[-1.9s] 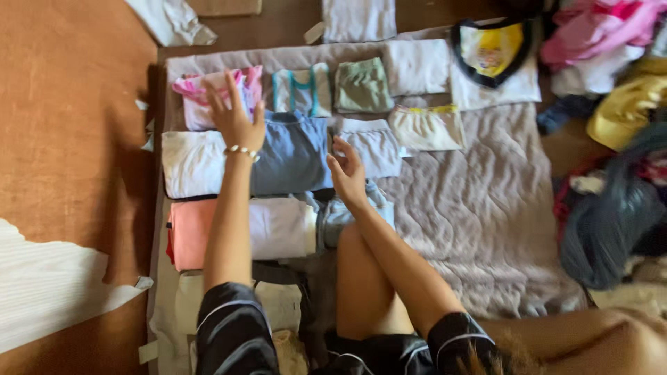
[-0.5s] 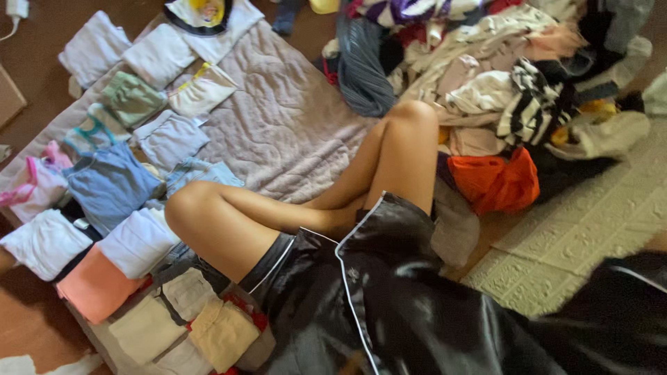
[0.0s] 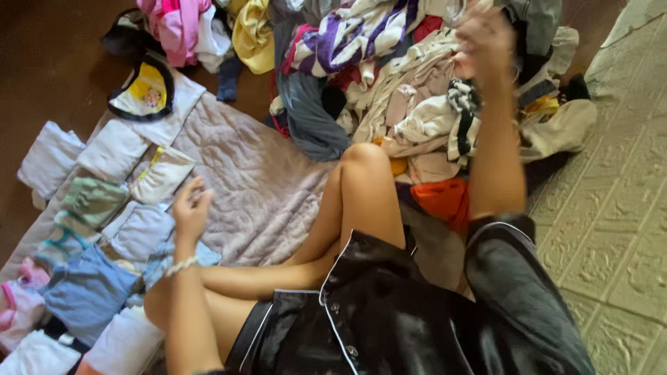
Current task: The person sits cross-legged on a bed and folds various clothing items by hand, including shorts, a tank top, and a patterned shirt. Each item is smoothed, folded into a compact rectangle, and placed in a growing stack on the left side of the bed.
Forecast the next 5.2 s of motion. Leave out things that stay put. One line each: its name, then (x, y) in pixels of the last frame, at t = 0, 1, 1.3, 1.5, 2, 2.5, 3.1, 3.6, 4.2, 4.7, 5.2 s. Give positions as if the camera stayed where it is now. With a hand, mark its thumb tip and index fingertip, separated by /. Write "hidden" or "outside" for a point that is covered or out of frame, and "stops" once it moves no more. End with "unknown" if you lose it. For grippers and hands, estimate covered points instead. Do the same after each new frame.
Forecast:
white mustache-print shirt: (401, 78) (343, 63) (352, 28) (334, 73) (258, 121) (224, 153) (238, 152) (238, 148) (243, 148) (231, 144) (240, 153)
left hand: (208, 196)/(200, 181) (331, 122)/(310, 93) (284, 74)/(284, 37) (245, 74)/(262, 37) (114, 95)/(130, 80) (190, 225)/(171, 207) (226, 196)/(208, 188) (231, 185)/(232, 181) (241, 180)/(249, 192) (188, 184)/(191, 176) (211, 210)/(217, 204)
right hand: (453, 28)/outside (379, 50)/(377, 30) (417, 13)/outside (406, 64)/(395, 45) (317, 82)/(319, 65) (272, 147)/(260, 134) (297, 181)/(280, 169) (289, 180)/(283, 178) (278, 160)/(287, 149) (281, 151)/(282, 134) (282, 124)/(284, 117)

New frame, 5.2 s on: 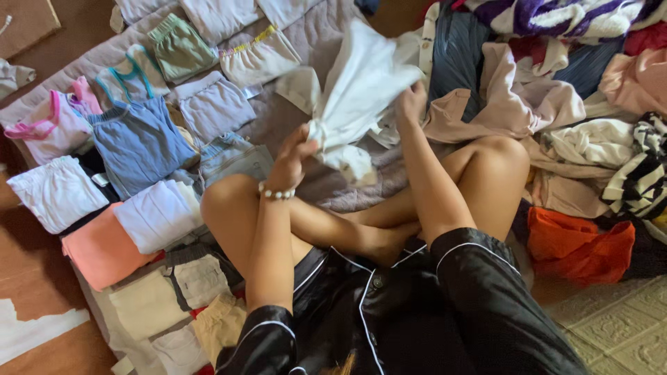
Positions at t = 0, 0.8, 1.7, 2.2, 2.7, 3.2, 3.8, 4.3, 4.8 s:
white mustache-print shirt: (356, 94) (339, 136) (353, 97) (343, 119) (347, 132) (354, 119) (356, 119) stops
left hand: (313, 145)/(319, 141) (235, 131)/(232, 141) (338, 155)/(319, 153) (320, 176)/(311, 176) (322, 132)/(311, 127) (331, 96)/(331, 96) (348, 110)/(350, 100) (347, 127)/(336, 118) (359, 130)/(343, 120)
right hand: (401, 79)/(405, 72) (456, 90)/(458, 69) (405, 119)/(423, 94) (380, 169)/(371, 168) (388, 127)/(395, 115) (391, 92)/(388, 87) (386, 114)/(386, 108) stops

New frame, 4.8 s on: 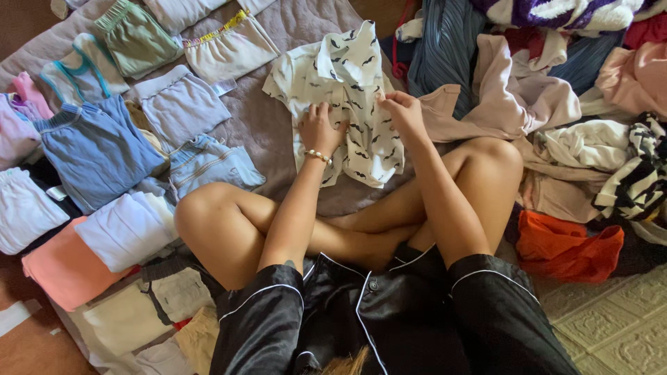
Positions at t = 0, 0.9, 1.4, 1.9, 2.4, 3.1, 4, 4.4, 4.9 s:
left hand: (347, 121)/(330, 110) (337, 116)/(335, 110) (337, 116)/(337, 118) (337, 117)/(337, 116) (331, 119)/(331, 118) (331, 117)/(327, 117) (333, 109)/(331, 110) stops
right hand: (379, 101)/(377, 101) (355, 103)/(358, 104) (347, 110)/(349, 106) (346, 119)/(344, 110) (346, 120)/(344, 112) (340, 118)/(343, 114) (341, 115)/(347, 113) (339, 116)/(343, 111) (345, 112)/(348, 108)

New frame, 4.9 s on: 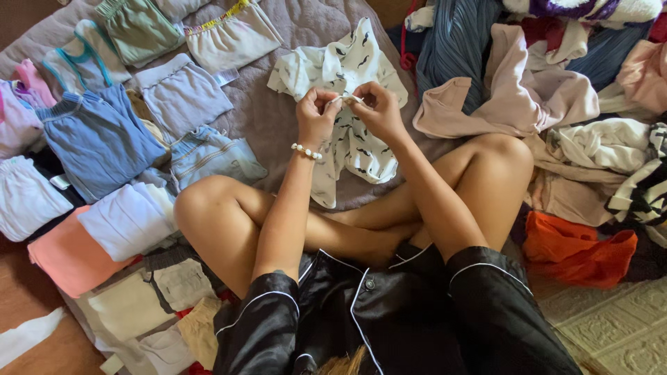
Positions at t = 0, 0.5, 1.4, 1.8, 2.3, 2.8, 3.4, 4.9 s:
white mustache-print shirt: (344, 104) (343, 103) (337, 114) (345, 110) (344, 112) (313, 54) (302, 179) (315, 190)
left hand: (339, 100)/(334, 98) (338, 131)/(341, 124) (272, 71)/(268, 67) (303, 73)/(297, 71) (314, 66)/(303, 63) (270, 37)/(232, 26) (172, 110)/(144, 110) (233, 172)/(201, 159)
right hand: (351, 103)/(354, 98) (361, 112)/(358, 103) (347, 75)/(344, 58) (363, 34)/(363, 28) (357, 62)/(362, 54) (372, 41)/outside (414, 138)/(415, 100) (393, 132)/(375, 126)

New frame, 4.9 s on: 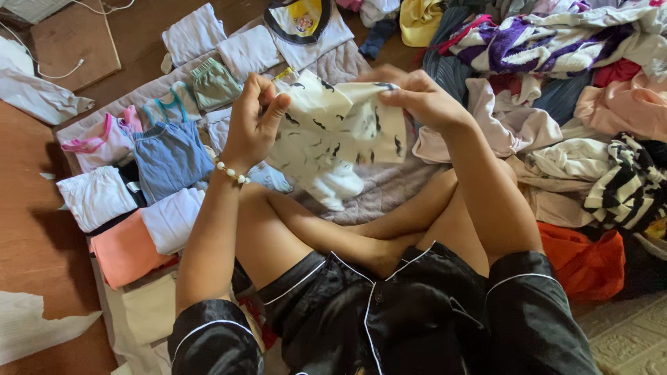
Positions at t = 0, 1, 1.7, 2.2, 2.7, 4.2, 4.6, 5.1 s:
white mustache-print shirt: (333, 130) (342, 115) (323, 123) (308, 124) (293, 122) (258, 121) (266, 123) (283, 121)
left hand: (289, 97)/(271, 99) (324, 91)/(325, 89) (276, 103)/(277, 98) (270, 106)/(271, 100) (261, 102)/(262, 96) (206, 104)/(199, 84) (202, 98)/(196, 78) (254, 95)/(251, 83)
right hand: (381, 93)/(372, 97) (400, 113)/(395, 106) (402, 72)/(397, 81) (381, 104)/(387, 97) (365, 100)/(356, 99) (336, 138)/(343, 129) (341, 144)/(356, 134) (361, 115)/(371, 100)

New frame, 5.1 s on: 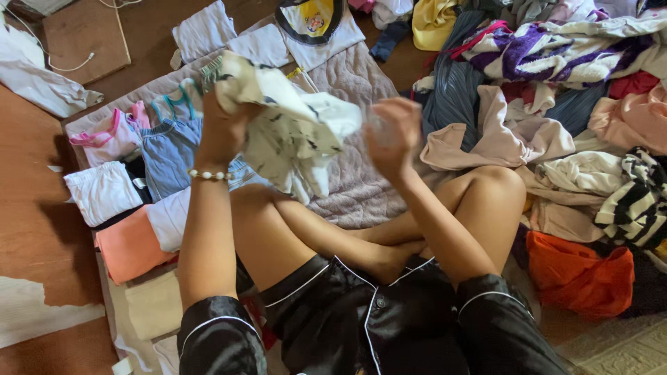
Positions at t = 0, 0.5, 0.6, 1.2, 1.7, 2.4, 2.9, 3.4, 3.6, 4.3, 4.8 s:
white mustache-print shirt: (287, 125) (297, 124) (298, 125) (322, 133) (322, 132) (366, 114) (394, 106) (425, 122) (428, 111) (386, 88) (408, 90)
left hand: (258, 99)/(255, 86) (292, 110)/(292, 103) (294, 111)/(295, 103) (298, 120)/(289, 107) (301, 106)/(297, 93) (311, 111)/(314, 101) (334, 130)/(325, 122) (366, 111)/(365, 103) (387, 117)/(387, 95) (357, 30)/(347, 46) (416, 93)/(398, 41)
right hand: (367, 121)/(377, 106) (331, 145)/(324, 115) (330, 145)/(328, 123) (365, 107)/(368, 100) (385, 139)/(370, 111) (410, 80)/(412, 86) (441, 60)/(432, 66) (463, 103)/(454, 90) (456, 85)/(446, 83) (420, 32)/(414, 40) (406, 31)/(415, 26)

